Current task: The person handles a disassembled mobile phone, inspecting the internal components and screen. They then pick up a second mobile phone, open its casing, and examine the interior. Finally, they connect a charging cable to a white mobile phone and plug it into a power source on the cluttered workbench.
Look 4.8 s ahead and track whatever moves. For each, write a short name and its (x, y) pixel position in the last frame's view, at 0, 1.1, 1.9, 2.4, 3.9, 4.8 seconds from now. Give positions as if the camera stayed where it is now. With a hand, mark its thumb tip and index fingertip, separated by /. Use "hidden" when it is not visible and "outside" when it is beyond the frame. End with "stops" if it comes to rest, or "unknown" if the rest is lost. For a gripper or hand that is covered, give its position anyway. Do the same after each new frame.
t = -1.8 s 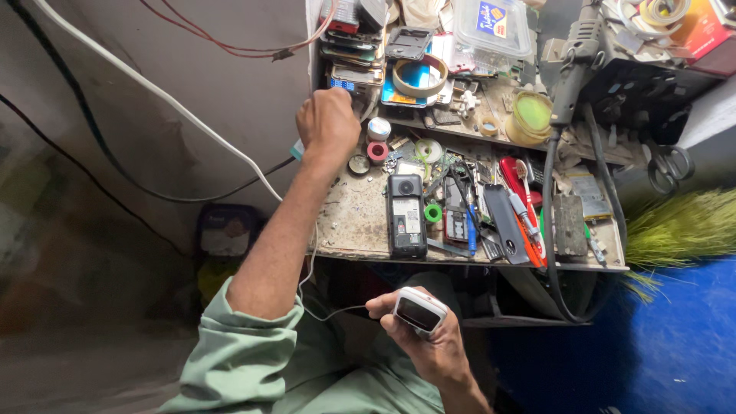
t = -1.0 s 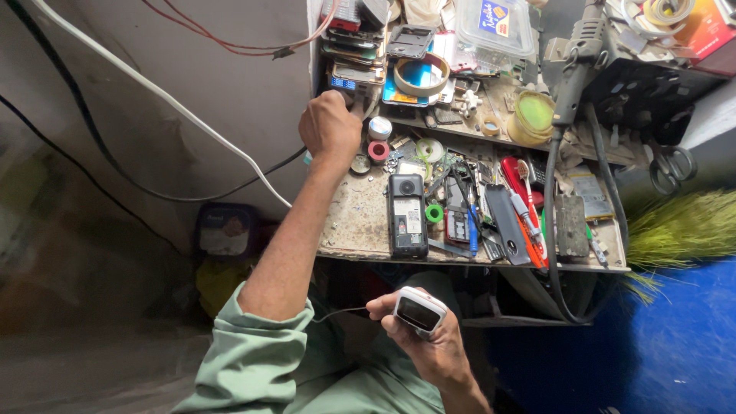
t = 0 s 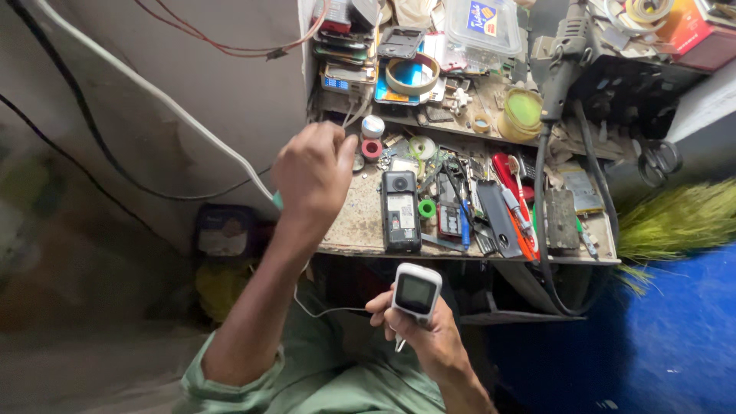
white keypad phone: (414, 299) (378, 314) (355, 328) (355, 326) (334, 308) (330, 310)
thin white charging cable: (299, 293) (296, 295) (287, 295) (295, 296) (296, 279) (304, 267)
teal and white phone battery: (278, 200) (301, 397) (314, 365) (321, 345) (301, 340) (305, 360)
left hand: (353, 140)/(340, 143) (290, 335)/(322, 336) (350, 337)/(354, 327) (348, 330)/(353, 325) (326, 318)/(331, 311) (320, 318)/(323, 312)
right hand: (393, 312)/(391, 293) (388, 344)/(367, 318) (371, 360)/(356, 334) (376, 352)/(362, 344) (360, 355)/(353, 343) (353, 368)/(362, 363)

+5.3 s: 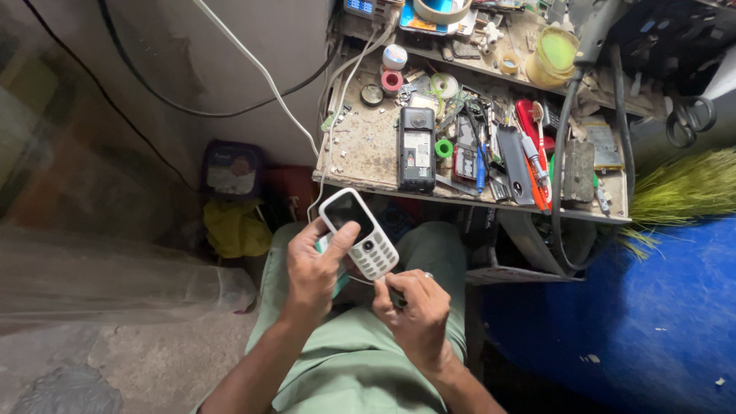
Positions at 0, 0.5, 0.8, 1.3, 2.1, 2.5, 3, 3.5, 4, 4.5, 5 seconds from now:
white keypad phone: (359, 235) (386, 236) (308, 177) (376, 168) stops
thin white charging cable: (315, 202) (315, 207) (319, 249) (318, 254) (319, 255) (320, 256) (316, 256) (314, 246) (392, 262) (389, 326) (403, 227)
teal and white phone battery: (333, 268) (350, 246) (290, 220) hidden hidden hidden hidden hidden hidden hidden (320, 349)
left hand: (350, 228)/(355, 223) (380, 228)/(386, 225) (309, 171)/(315, 170) (376, 151)/(358, 134) (377, 34)/(362, 31) (369, 40)/(362, 38) (369, 42)/(360, 38) (366, 48)/(360, 49) (357, 215)/(346, 217) (382, 381)/(389, 362) (341, 349)/(340, 331)
right hand: (377, 282)/(390, 282) (398, 286)/(413, 286) (416, 304)/(424, 310) (475, 301)/(474, 291) (473, 301)/(471, 301) (472, 302)/(470, 301) (473, 303)/(472, 303) (473, 302)/(473, 302) (468, 308)/(465, 295) (407, 345)/(400, 336) (434, 213)/(430, 198)

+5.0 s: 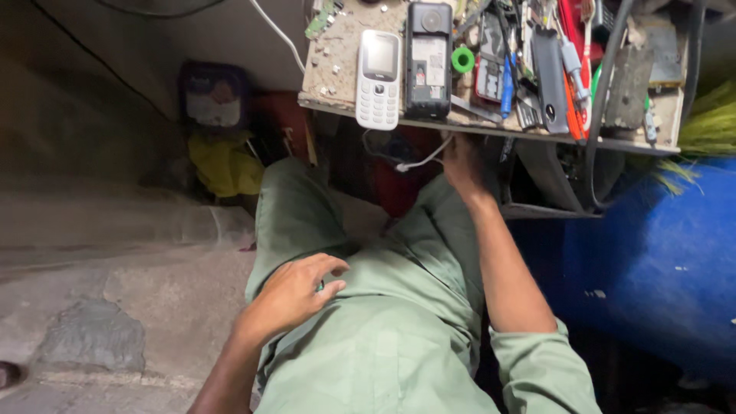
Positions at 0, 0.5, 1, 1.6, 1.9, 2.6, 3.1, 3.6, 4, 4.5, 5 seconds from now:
thin white charging cable: (412, 159) (396, 150) stops
teal and white phone battery: (321, 285) (293, 158) (298, 160) (305, 163) (285, 135) (340, 245) (291, 217) (270, 211) (282, 219) (299, 259) (311, 255)
bundle of off-white charging leads: outside outside outside (287, 104) (263, 114) (330, 216) (331, 216) (340, 212) (367, 210) (379, 234) (392, 261)
left hand: (343, 286)/(342, 268) (306, 149)/(306, 137) (314, 8)/outside (326, 112)/(334, 121) (286, 89)/(300, 88) (344, 196)/(366, 200) (270, 162)/(293, 167) (244, 160)/(267, 162) (262, 171)/(282, 173) (320, 208)/(324, 233) (413, 250)/(415, 247)
right hand: (447, 142)/(444, 124) (407, 181)/(403, 163) (426, 210)/(420, 197) (338, 181)/(347, 146) (345, 195)/(333, 189) (411, 198)/(367, 205) (433, 221)/(389, 220) (439, 247)/(409, 218) (444, 236)/(425, 217) (441, 224)/(430, 227) (427, 242)/(423, 241)

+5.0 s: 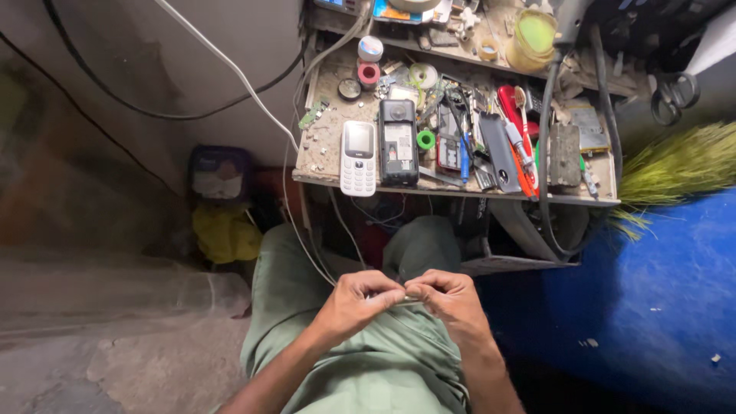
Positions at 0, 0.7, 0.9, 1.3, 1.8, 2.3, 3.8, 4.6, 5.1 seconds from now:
white keypad phone: (359, 159) (359, 159) (359, 159) (359, 159) (359, 159) (359, 159) (376, 215) (317, 242) (309, 242)
teal and white phone battery: (305, 309) (325, 299) (324, 302) hidden hidden hidden hidden (315, 291) (311, 291)
bundle of off-white charging leads: (374, 290) (388, 279) (385, 271) (391, 279) (394, 280) (399, 291) (391, 273) (372, 248) (373, 250)
left hand: (400, 295)/(401, 293) (341, 289)/(339, 284) (352, 288)/(342, 268) (375, 292)/(377, 283) (377, 296)/(382, 294) (390, 313)/(392, 305) (365, 251)/(369, 249) (302, 226)/(306, 210) (293, 230)/(286, 211)
right hand: (413, 288)/(410, 287) (447, 256)/(438, 262) (442, 258)/(435, 262) (426, 286)/(419, 260) (432, 281)/(429, 271) (441, 271)/(436, 269) (386, 236)/(377, 224) (355, 285)/(359, 272) (348, 285)/(352, 276)

